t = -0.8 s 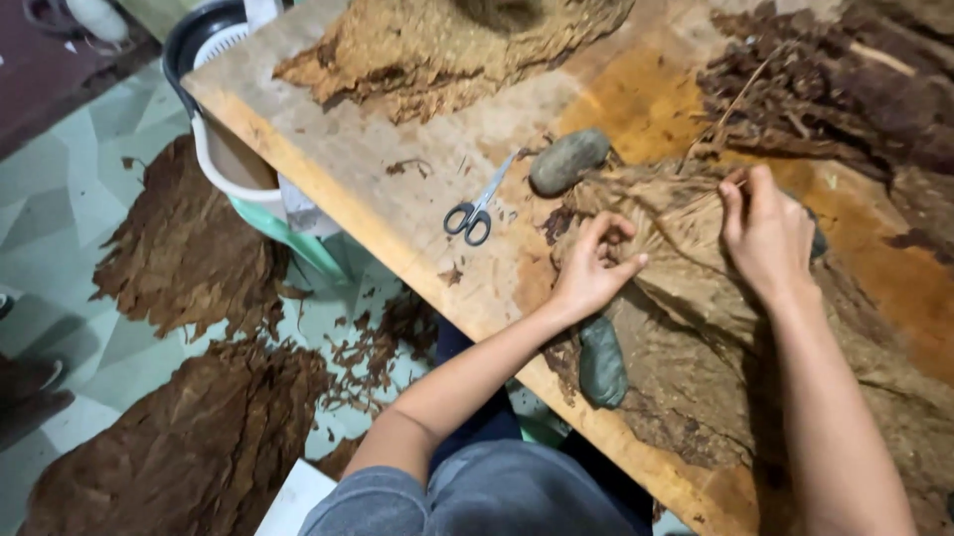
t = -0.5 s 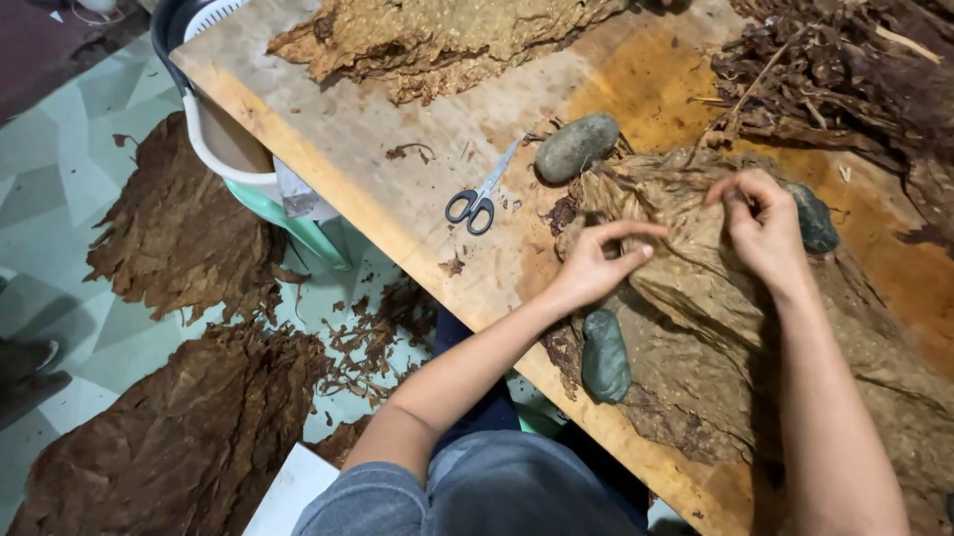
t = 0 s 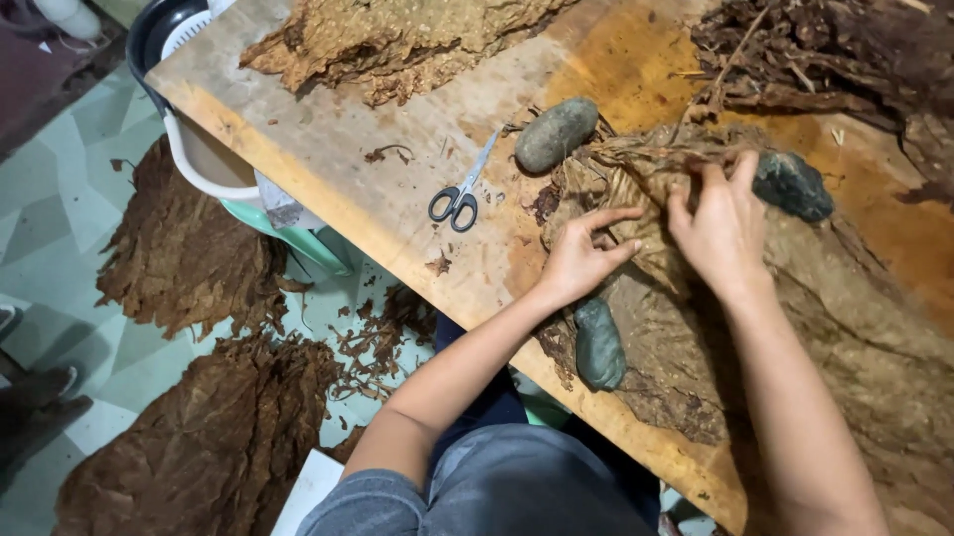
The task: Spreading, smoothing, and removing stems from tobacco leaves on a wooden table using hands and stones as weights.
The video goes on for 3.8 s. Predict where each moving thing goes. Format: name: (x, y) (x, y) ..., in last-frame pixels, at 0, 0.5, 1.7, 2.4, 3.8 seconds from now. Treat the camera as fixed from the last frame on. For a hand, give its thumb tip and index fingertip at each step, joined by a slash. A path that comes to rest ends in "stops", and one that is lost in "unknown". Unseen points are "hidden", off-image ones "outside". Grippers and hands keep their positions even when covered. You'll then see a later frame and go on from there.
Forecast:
smooth grey oval stone: (556, 134) (556, 134) (567, 113) (616, 142) (616, 139)
large light-brown tobacco leaf: (723, 290) (764, 291) (752, 285) (760, 288) (760, 301)
left hand: (641, 247)/(644, 212) (625, 209)/(645, 180) (576, 100)/(560, 84) (645, 168)/(592, 139) (703, 282)/(717, 283)
right hand: (673, 195)/(696, 183) (628, 207)/(688, 171) (588, 171)/(628, 146) (600, 220)/(672, 145) (741, 231)/(735, 212)

